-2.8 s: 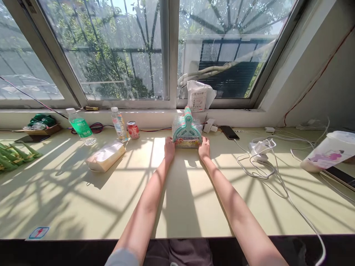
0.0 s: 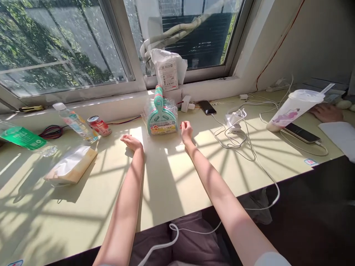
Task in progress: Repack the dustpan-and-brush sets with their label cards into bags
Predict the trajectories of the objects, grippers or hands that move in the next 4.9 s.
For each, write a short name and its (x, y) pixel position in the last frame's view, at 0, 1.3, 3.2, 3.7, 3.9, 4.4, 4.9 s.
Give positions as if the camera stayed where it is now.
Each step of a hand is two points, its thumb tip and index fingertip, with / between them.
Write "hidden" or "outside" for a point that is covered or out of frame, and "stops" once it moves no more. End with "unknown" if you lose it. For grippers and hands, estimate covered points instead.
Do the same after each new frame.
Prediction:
mint green dustpan: (162, 118) (142, 135) hidden (155, 146) (158, 147) (146, 153) (151, 153)
mint green hand brush: (162, 120) (143, 137) hidden (157, 154) (161, 154) (188, 147) (195, 148)
colorful label card: (163, 129) (147, 144) (177, 133) (218, 135) stops
clear plastic bag: (162, 121) (144, 141) (110, 150) stops
left hand: (128, 136)/(129, 131) (136, 137)/(138, 137) unknown
right hand: (183, 122)/(181, 124) (158, 140)/(156, 139) (181, 124)/(183, 133) (155, 143)/(159, 144) (155, 148)/(158, 148) (183, 138)/(186, 139) (188, 141)/(190, 140)

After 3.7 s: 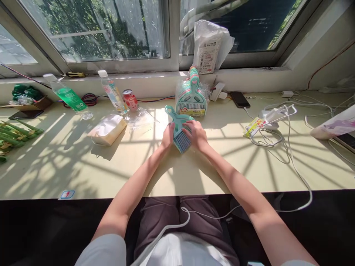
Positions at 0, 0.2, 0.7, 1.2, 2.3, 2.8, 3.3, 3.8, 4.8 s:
mint green dustpan: (181, 127) (185, 129) (170, 132) (174, 134) hidden (192, 131) (168, 118) hidden (180, 122)
mint green hand brush: (181, 134) (185, 136) (212, 135) (218, 137) (195, 138) (191, 136) (171, 121) hidden (180, 125)
colorful label card: (254, 127) (254, 127) (254, 127) (254, 127) (254, 127) (254, 127) (255, 127) (191, 120) (185, 130)
left hand: (175, 121)/(177, 126) (181, 125)/(182, 129) (159, 122)/(157, 128) (159, 126)/(159, 132) unknown
right hand: (184, 123)/(185, 126) (181, 129)/(184, 129) (209, 124)/(213, 127) (214, 129)/(216, 129) (186, 134)/(185, 134) (187, 125)/(187, 124) (234, 125)/(236, 123) (191, 123)/(187, 119) (182, 124)/(185, 124)

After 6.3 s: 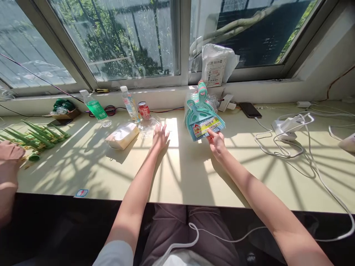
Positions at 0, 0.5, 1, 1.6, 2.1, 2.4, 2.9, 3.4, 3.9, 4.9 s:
mint green dustpan: (202, 121) (185, 136) (189, 137) (186, 137) (187, 138) (192, 132) (185, 139) (187, 134) (190, 127) (200, 121)
mint green hand brush: (204, 123) (187, 137) (191, 138) (187, 137) (188, 139) (193, 134) (186, 140) (188, 135) (191, 129) (200, 123)
colorful label card: (206, 127) (191, 138) (195, 138) (191, 138) (190, 140) (195, 135) (189, 141) (189, 137) (191, 133) (203, 127)
clear plastic bag: (152, 129) (155, 131) (152, 131) (157, 128) (165, 126) (165, 123) (171, 126) (177, 121) (184, 121) (200, 124)
left hand: (169, 133)/(170, 129) (165, 138)/(162, 138) (156, 134)/(158, 134) (162, 131)/(165, 131) (169, 130)/(174, 129) (161, 132)/(163, 119) (170, 133)/(175, 122) (176, 130)/(179, 124) unknown
right hand: (205, 127)/(213, 126) (190, 139)/(196, 134) (192, 138)/(197, 133) (189, 138)/(195, 134) (189, 139)/(194, 136) (195, 136)/(200, 134) (189, 141)/(193, 138) (188, 137)/(193, 135) (193, 133)/(199, 133) (202, 126)/(206, 128)

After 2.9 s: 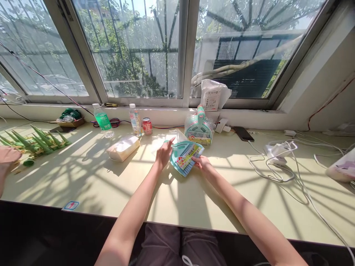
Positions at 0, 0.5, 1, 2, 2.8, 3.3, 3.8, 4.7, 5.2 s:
mint green dustpan: (185, 155) (187, 151) (190, 145) (199, 140) (191, 141) (184, 145) (188, 147) (176, 137) (171, 133)
mint green hand brush: (186, 157) (188, 152) (191, 146) (200, 141) (192, 142) (185, 147) (188, 149) (176, 139) (171, 134)
colorful label card: (189, 157) (190, 154) (192, 150) (202, 146) (194, 148) (185, 152) (188, 155) (176, 143) (171, 138)
clear plastic bag: (172, 142) (178, 137) (185, 139) (200, 142) (192, 145) (185, 150) (188, 150) (176, 139) (171, 135)
right hand: (188, 158)/(192, 155) (188, 154)/(192, 153) (192, 151)/(198, 151) (201, 144)/(204, 147) (195, 150)/(198, 148) (197, 150)/(193, 148) (198, 149)/(199, 142) (207, 147)/(204, 147) (208, 151)/(205, 149)

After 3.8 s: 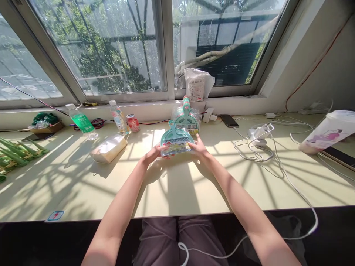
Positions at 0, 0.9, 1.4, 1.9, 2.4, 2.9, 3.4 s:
mint green dustpan: (176, 140) (165, 132) (160, 129) stops
mint green hand brush: (176, 143) (165, 134) (160, 130) stops
colorful label card: (176, 149) (165, 138) (160, 133) (159, 133) (158, 133) hidden hidden
clear plastic bag: (176, 144) (165, 135) (160, 131) (159, 128) stops
bagged green dustpan-and-brush set: (187, 121) (187, 121) (187, 121) (188, 127) (189, 132) (155, 139) (149, 139)
right hand: (186, 142)/(187, 134) (195, 139)/(192, 139) (196, 142)/(193, 141) unknown

